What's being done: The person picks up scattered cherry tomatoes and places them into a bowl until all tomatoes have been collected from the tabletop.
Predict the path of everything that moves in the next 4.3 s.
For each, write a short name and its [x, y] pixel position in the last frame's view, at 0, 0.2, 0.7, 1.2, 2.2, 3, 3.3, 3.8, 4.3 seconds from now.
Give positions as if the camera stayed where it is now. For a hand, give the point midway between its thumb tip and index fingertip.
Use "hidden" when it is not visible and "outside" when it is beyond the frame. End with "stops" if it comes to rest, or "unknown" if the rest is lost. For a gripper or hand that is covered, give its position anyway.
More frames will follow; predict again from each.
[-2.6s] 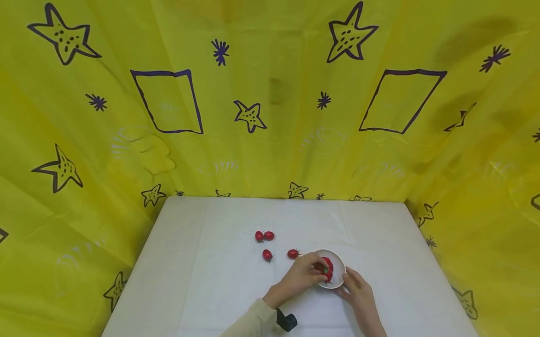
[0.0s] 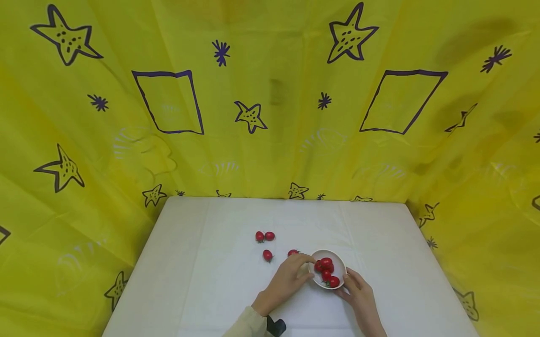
red cherry tomato: [267, 255] [267, 255] [268, 255] [268, 255] [268, 255] [280, 257] [290, 258] [306, 261] [319, 268]
left hand: [319, 270] [312, 266] [290, 257] [276, 255] [274, 257] [286, 258] [296, 259] [311, 262] [324, 269]

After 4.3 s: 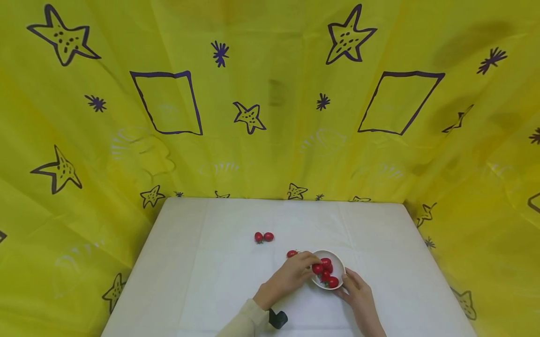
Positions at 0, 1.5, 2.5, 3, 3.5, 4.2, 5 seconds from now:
red cherry tomato: [318, 269] [329, 272] [329, 267] stops
left hand: [323, 269] [332, 272] [322, 268] [309, 263] [303, 258] stops

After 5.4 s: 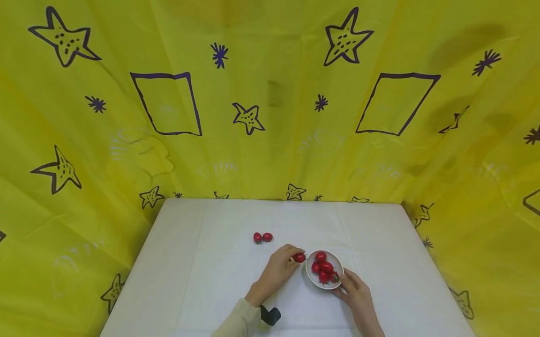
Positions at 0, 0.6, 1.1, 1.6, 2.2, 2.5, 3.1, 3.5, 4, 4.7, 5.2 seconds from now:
red cherry tomato: [300, 258] [313, 267] [316, 267] [316, 270] [317, 272] [317, 273] stops
left hand: [306, 259] [320, 268] [322, 271] [322, 273] [325, 275] [325, 275] [311, 258] [296, 249] [278, 243] [265, 238] [266, 239]

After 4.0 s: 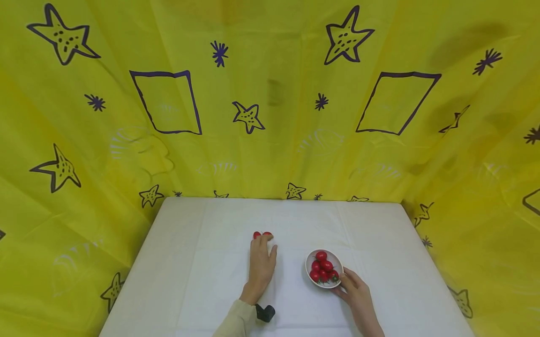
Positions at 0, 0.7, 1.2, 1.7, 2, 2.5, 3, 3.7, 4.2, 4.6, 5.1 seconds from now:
red cherry tomato: [256, 235] [258, 236] [258, 236] [257, 239] [262, 241] [275, 250] [293, 256] [310, 261] stops
left hand: [278, 243] [264, 237] [266, 238] [265, 241] [268, 243] [282, 254] [299, 259] [317, 264] [319, 265] [319, 265] [309, 259]

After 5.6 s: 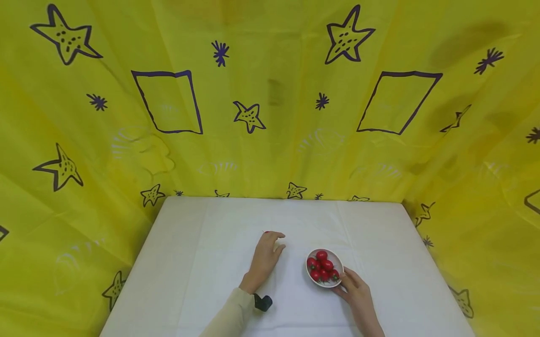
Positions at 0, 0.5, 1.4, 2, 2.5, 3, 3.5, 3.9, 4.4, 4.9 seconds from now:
red cherry tomato: [268, 235] [268, 235] [268, 235] [271, 237] [278, 242] [288, 243] [302, 248] [312, 256] [319, 266] hidden
left hand: [288, 243] [273, 236] [273, 236] [277, 239] [284, 243] [293, 245] [307, 250] [317, 258] [324, 267] unknown

